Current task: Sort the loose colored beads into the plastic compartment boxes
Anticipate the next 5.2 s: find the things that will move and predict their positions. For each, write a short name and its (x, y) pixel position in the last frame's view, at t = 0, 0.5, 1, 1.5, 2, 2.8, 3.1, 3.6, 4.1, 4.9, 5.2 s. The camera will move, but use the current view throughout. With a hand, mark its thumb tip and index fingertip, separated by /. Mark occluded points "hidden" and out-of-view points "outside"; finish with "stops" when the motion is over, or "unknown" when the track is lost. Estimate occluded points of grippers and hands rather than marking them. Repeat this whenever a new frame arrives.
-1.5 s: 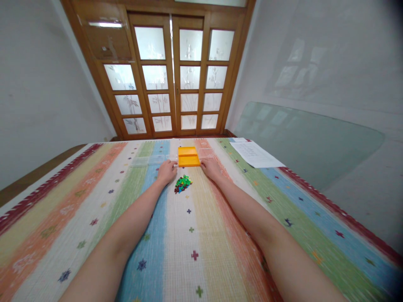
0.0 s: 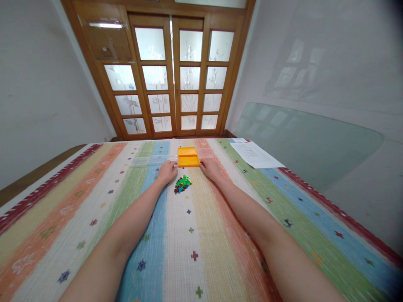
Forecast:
clear plastic hinged box: (156, 160) (156, 160) (157, 161) (158, 161) (157, 163) (179, 173) (180, 172) (186, 170) (157, 159) stops
left hand: (175, 169)/(178, 164) (175, 169)/(178, 164) (161, 160)/(162, 156) (157, 167)/(156, 159) (156, 168)/(154, 162) (183, 174)/(179, 171) (184, 178)/(181, 165) (177, 181)/(184, 163) (152, 165)/(148, 154) (156, 170)/(157, 167) (157, 170)/(158, 164)
right hand: (201, 165)/(200, 164) (201, 165)/(200, 164) (202, 163)/(201, 162) (202, 162)/(200, 162) (200, 162)/(199, 162) (185, 174)/(183, 174) (188, 170)/(187, 173) (196, 163)/(195, 165) stops

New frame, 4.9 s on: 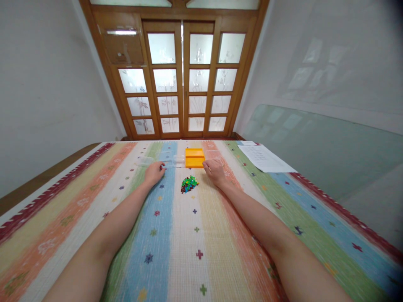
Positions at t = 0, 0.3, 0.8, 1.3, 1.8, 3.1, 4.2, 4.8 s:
clear plastic hinged box: (145, 161) (145, 161) (145, 161) (145, 161) (147, 161) (148, 161) (146, 158) (181, 168)
left hand: (164, 169)/(165, 167) (165, 169)/(166, 163) (166, 169)/(167, 164) (165, 169)/(167, 165) (152, 164)/(152, 158) (147, 166)/(144, 160) (151, 158)/(145, 151) (186, 168)/(184, 164)

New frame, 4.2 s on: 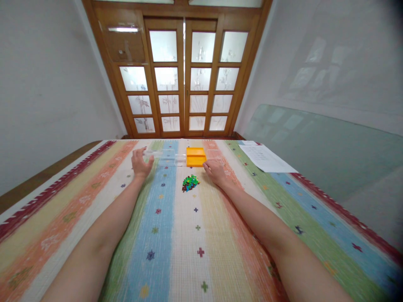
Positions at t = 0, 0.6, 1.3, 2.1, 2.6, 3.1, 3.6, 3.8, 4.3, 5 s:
clear plastic hinged box: (148, 157) (182, 166) (188, 170) (196, 170) (196, 169) (148, 161) (151, 157) stops
left hand: (152, 156)/(147, 150) (187, 167)/(186, 163) (191, 172)/(187, 167) (195, 176)/(191, 161) (183, 175)/(191, 163) (143, 160)/(140, 155) (150, 163)/(150, 160) (153, 165)/(154, 163) (157, 166)/(158, 162) (157, 166)/(159, 162)
right hand: (204, 165)/(204, 169) (204, 165)/(203, 167) (196, 173)/(193, 171) (204, 164)/(202, 167) (207, 161)/(206, 168) (207, 162)/(208, 169) (204, 164)/(206, 170) stops

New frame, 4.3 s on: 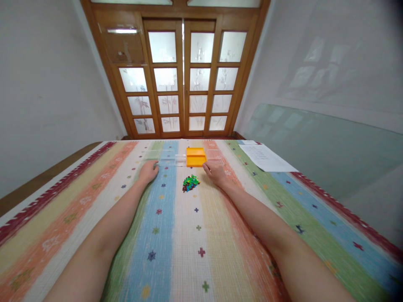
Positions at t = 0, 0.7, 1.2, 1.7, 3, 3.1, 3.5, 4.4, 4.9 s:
pile of colored beads: (191, 183) (191, 183) (191, 182) (195, 183) (187, 176) (185, 176) stops
left hand: (157, 167)/(158, 162) (158, 167)/(160, 163) (190, 183)/(190, 172) (203, 188)/(204, 180) (183, 181)/(187, 174) (181, 180)/(185, 174) (176, 176)/(179, 172) (178, 177)/(182, 175) (169, 172)/(172, 171)
right hand: (204, 165)/(206, 171) (204, 166)/(205, 171) (199, 172)/(200, 175) (205, 165)/(205, 169) (189, 181)/(190, 175) (189, 179)/(190, 174) (194, 179)/(193, 174) (197, 173)/(197, 174) (204, 171)/(202, 173)

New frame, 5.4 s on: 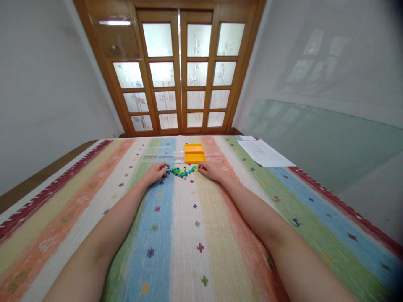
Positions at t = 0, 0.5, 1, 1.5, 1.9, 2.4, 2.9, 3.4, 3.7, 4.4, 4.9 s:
left hand: (165, 171)/(171, 168) (165, 171)/(169, 171) (165, 170)/(172, 169) (163, 169)/(169, 167) (162, 168)/(167, 168) (165, 170)/(167, 169) (164, 169)/(165, 169) (162, 165)/(163, 166) (160, 163)/(162, 163) (150, 163)/(150, 155) (151, 163)/(148, 152)

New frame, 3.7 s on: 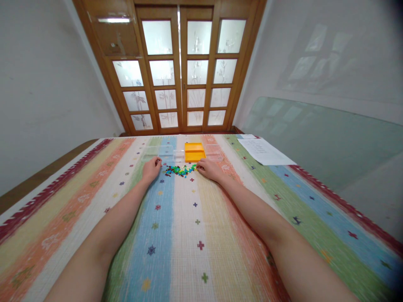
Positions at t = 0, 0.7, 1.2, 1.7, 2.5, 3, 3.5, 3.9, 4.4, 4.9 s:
left hand: (160, 162)/(162, 162) (151, 162)/(151, 154) (151, 161)/(148, 151) (152, 160)/(146, 151) (160, 164)/(162, 155) (164, 167)/(169, 165) (165, 169)/(170, 168) (162, 166)/(168, 162) (160, 164)/(161, 155) (165, 167)/(170, 163)
right hand: (199, 169)/(197, 169) (200, 166)/(198, 166) (201, 165)/(197, 165) (201, 165)/(197, 165) (204, 160)/(201, 152) (202, 162)/(199, 154) stops

